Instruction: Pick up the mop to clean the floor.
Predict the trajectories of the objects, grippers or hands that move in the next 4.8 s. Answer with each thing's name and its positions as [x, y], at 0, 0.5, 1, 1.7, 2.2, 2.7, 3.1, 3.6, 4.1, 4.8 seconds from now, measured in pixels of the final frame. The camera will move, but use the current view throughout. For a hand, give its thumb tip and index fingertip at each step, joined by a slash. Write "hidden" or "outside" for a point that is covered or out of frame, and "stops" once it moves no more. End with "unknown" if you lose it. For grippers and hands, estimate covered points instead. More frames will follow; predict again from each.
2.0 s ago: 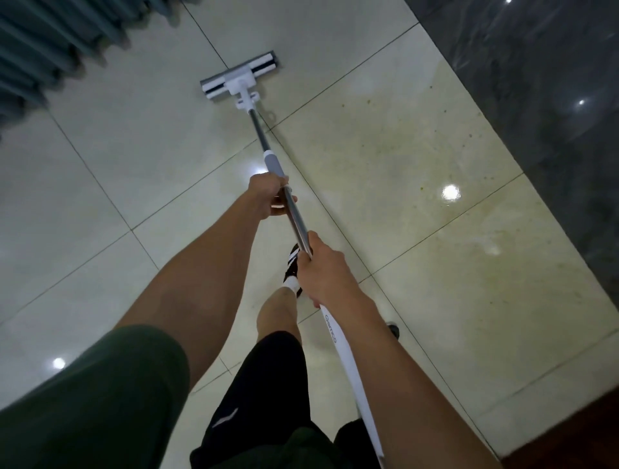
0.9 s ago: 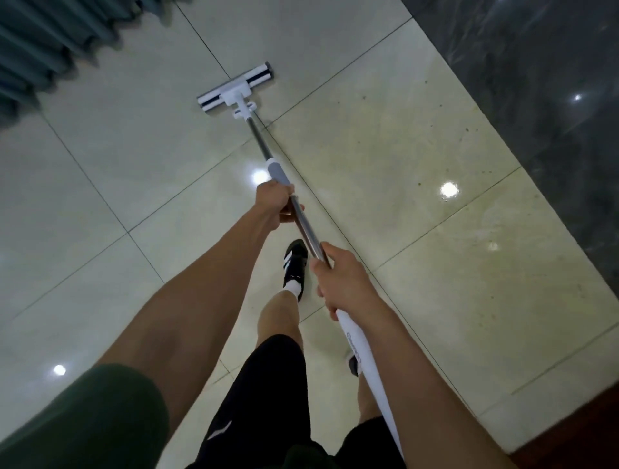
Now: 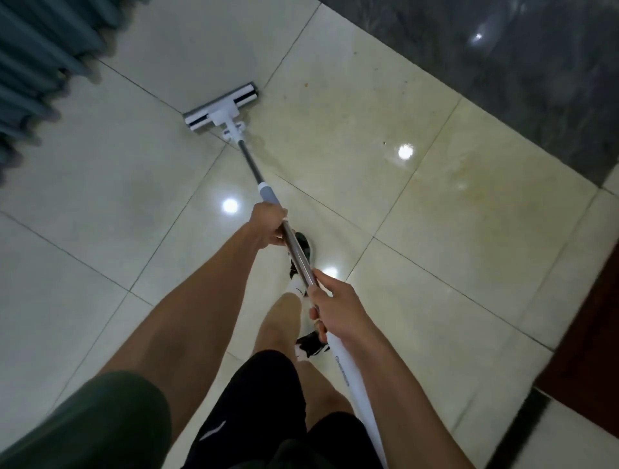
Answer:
white and grey sponge mop with metal handle: [293, 245] [334, 305] [307, 237] [285, 102] [315, 230] [333, 282] [329, 189] [345, 50] [361, 117] [367, 313]
left hand: [286, 214]/[282, 215] [330, 268]/[325, 265] [304, 209]/[299, 207] [287, 83]/[284, 85] [321, 202]/[313, 192] [341, 252]/[331, 239] [340, 171]/[331, 165] [357, 37]/[349, 38] [369, 104]/[362, 101] [374, 288]/[371, 277]
right hand: [314, 284]/[311, 264] [357, 366]/[348, 343] [314, 280]/[323, 258] [286, 123]/[298, 96] [313, 268]/[327, 237] [331, 333]/[345, 302] [320, 224]/[341, 201] [338, 61]/[354, 51] [356, 136]/[373, 123] [358, 365]/[378, 340]

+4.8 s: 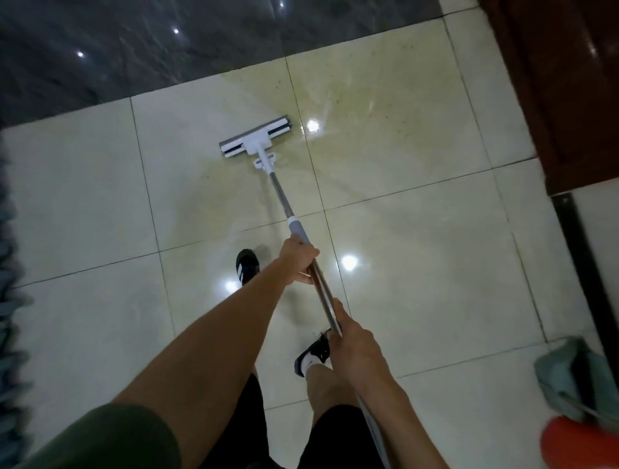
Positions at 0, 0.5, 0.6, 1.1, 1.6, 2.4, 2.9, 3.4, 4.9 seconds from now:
white and grey sponge mop with metal handle: [319, 278] [286, 222] [274, 197] [222, 78] [252, 119] [325, 281] [315, 177] [316, 72] [364, 236]
left hand: [317, 254]/[309, 248] [287, 200]/[277, 192] [276, 176]/[265, 169] [228, 66]/[224, 70] [259, 104]/[253, 105] [332, 252]/[326, 244] [324, 158]/[317, 156] [326, 61]/[318, 64] [373, 215]/[366, 212]
right hand: [331, 326]/[335, 291] [289, 252]/[297, 223] [273, 223]/[282, 196] [215, 86]/[227, 73] [246, 134]/[260, 120] [320, 325]/[336, 299] [309, 199]/[324, 184] [309, 82]/[324, 76] [357, 268]/[373, 252]

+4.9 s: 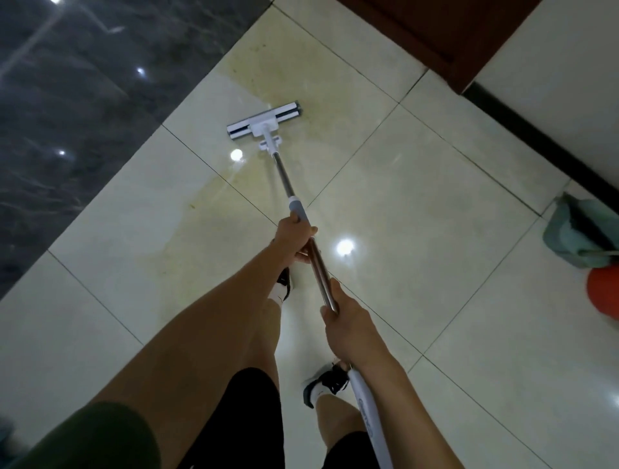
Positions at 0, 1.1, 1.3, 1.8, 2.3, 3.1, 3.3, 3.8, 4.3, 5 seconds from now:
white and grey sponge mop with metal handle: [316, 259] [264, 91] [292, 133] [374, 251] [363, 170] [332, 24] [349, 53] [455, 184] [478, 196] [422, 97]
left hand: [315, 231]/[308, 231] [267, 76]/[263, 82] [295, 114]/[290, 116] [371, 224]/[364, 218] [361, 151]/[351, 149] [330, 14]/[324, 21] [349, 42]/[340, 48] [446, 161]/[434, 160] [464, 175]/[452, 172] [415, 84]/[407, 82]
right hand: [324, 301]/[331, 272] [263, 102]/[274, 93] [292, 154]/[302, 141] [383, 294]/[392, 267] [375, 195]/[380, 171] [341, 30]/[346, 22] [358, 64]/[363, 53] [481, 212]/[481, 192] [513, 230]/[508, 206] [444, 117]/[441, 100]

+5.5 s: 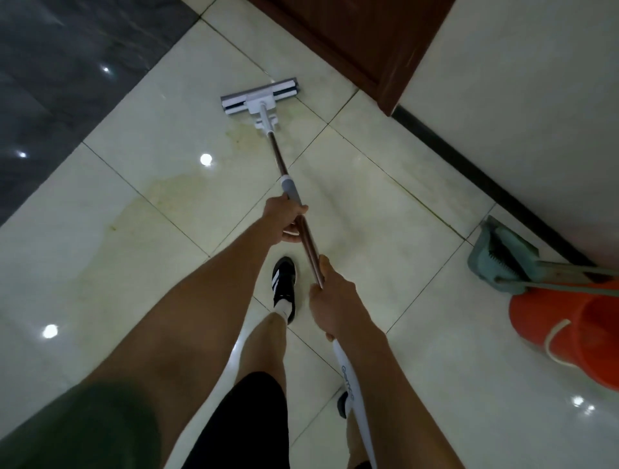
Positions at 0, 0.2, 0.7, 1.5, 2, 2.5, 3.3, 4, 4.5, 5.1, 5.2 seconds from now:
white and grey sponge mop with metal handle: [307, 238] [343, 301] [361, 346] [273, 183] [299, 279] [344, 419] [315, 253] [255, 170] [199, 224] [32, 357] [16, 386]
left hand: [309, 211]/[301, 212] [340, 268]/[332, 269] [351, 307]/[341, 302] [277, 159]/[270, 161] [306, 244]/[298, 245] [348, 374]/[338, 367] [323, 226]/[313, 211] [255, 150]/[246, 153] [189, 206]/[183, 213] [31, 345]/[32, 350] [17, 374]/[21, 378]
right hand: [317, 282]/[321, 251] [364, 359]/[365, 320] [387, 418]/[388, 372] [270, 213]/[286, 193] [295, 330]/[312, 300] outside/[358, 459] [313, 305]/[329, 272] [269, 203]/[269, 169] [226, 249]/[206, 219] [42, 370]/[24, 352] [22, 398]/[2, 382]

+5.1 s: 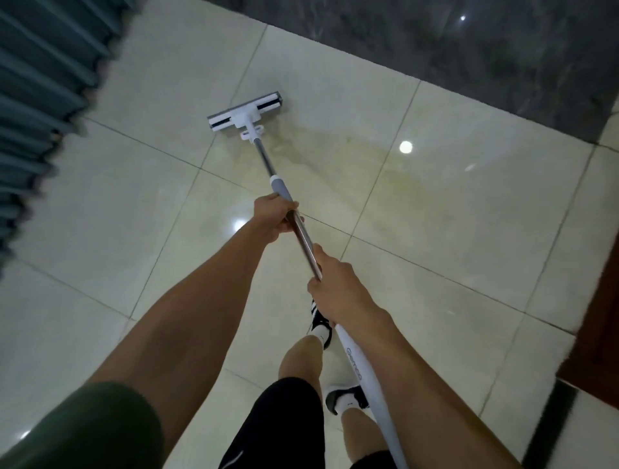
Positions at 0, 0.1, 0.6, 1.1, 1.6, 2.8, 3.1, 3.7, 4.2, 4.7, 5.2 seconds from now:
white and grey sponge mop with metal handle: [300, 230] [274, 226] [212, 243] [285, 281] [430, 359] [270, 200] [293, 234] [425, 383] [399, 354] [349, 224] [373, 315]
left hand: [298, 208]/[289, 203] [271, 205]/[265, 204] [208, 227]/[205, 226] [275, 259]/[270, 260] [404, 324]/[386, 317] [264, 181]/[259, 182] [287, 211]/[282, 212] [411, 340]/[400, 334] [386, 316]/[384, 311] [346, 199]/[334, 189] [373, 282]/[364, 269]
right hand: [316, 275]/[315, 241] [289, 268]/[287, 232] [225, 275]/[220, 247] [304, 318]/[301, 287] [489, 426]/[470, 383] [278, 226]/[282, 206] [304, 270]/[308, 245] [453, 456]/[453, 415] [419, 416]/[421, 380] [355, 258]/[357, 243] [379, 369]/[380, 342]

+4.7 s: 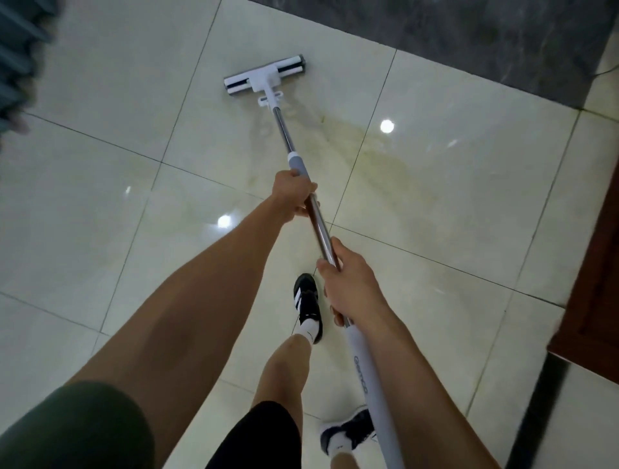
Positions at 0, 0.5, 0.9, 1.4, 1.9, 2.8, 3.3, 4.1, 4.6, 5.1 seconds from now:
white and grey sponge mop with metal handle: [317, 217] [351, 320] outside outside [422, 318] [414, 468] outside [467, 393] [471, 329] [375, 319]
left hand: [313, 188]/[300, 177] [350, 281]/[340, 266] [413, 429]/[402, 405] [422, 442]/[405, 398] [426, 284]/[410, 255] [426, 428]/[418, 402] outside [475, 360]/[462, 323] [472, 291]/[455, 271] [354, 282]/[340, 272]
right hand: [324, 258]/[326, 240] [359, 387]/[359, 353] outside outside [430, 379]/[441, 350] outside outside [457, 463]/[480, 433] [475, 423]/[494, 363] [421, 410]/[398, 344]

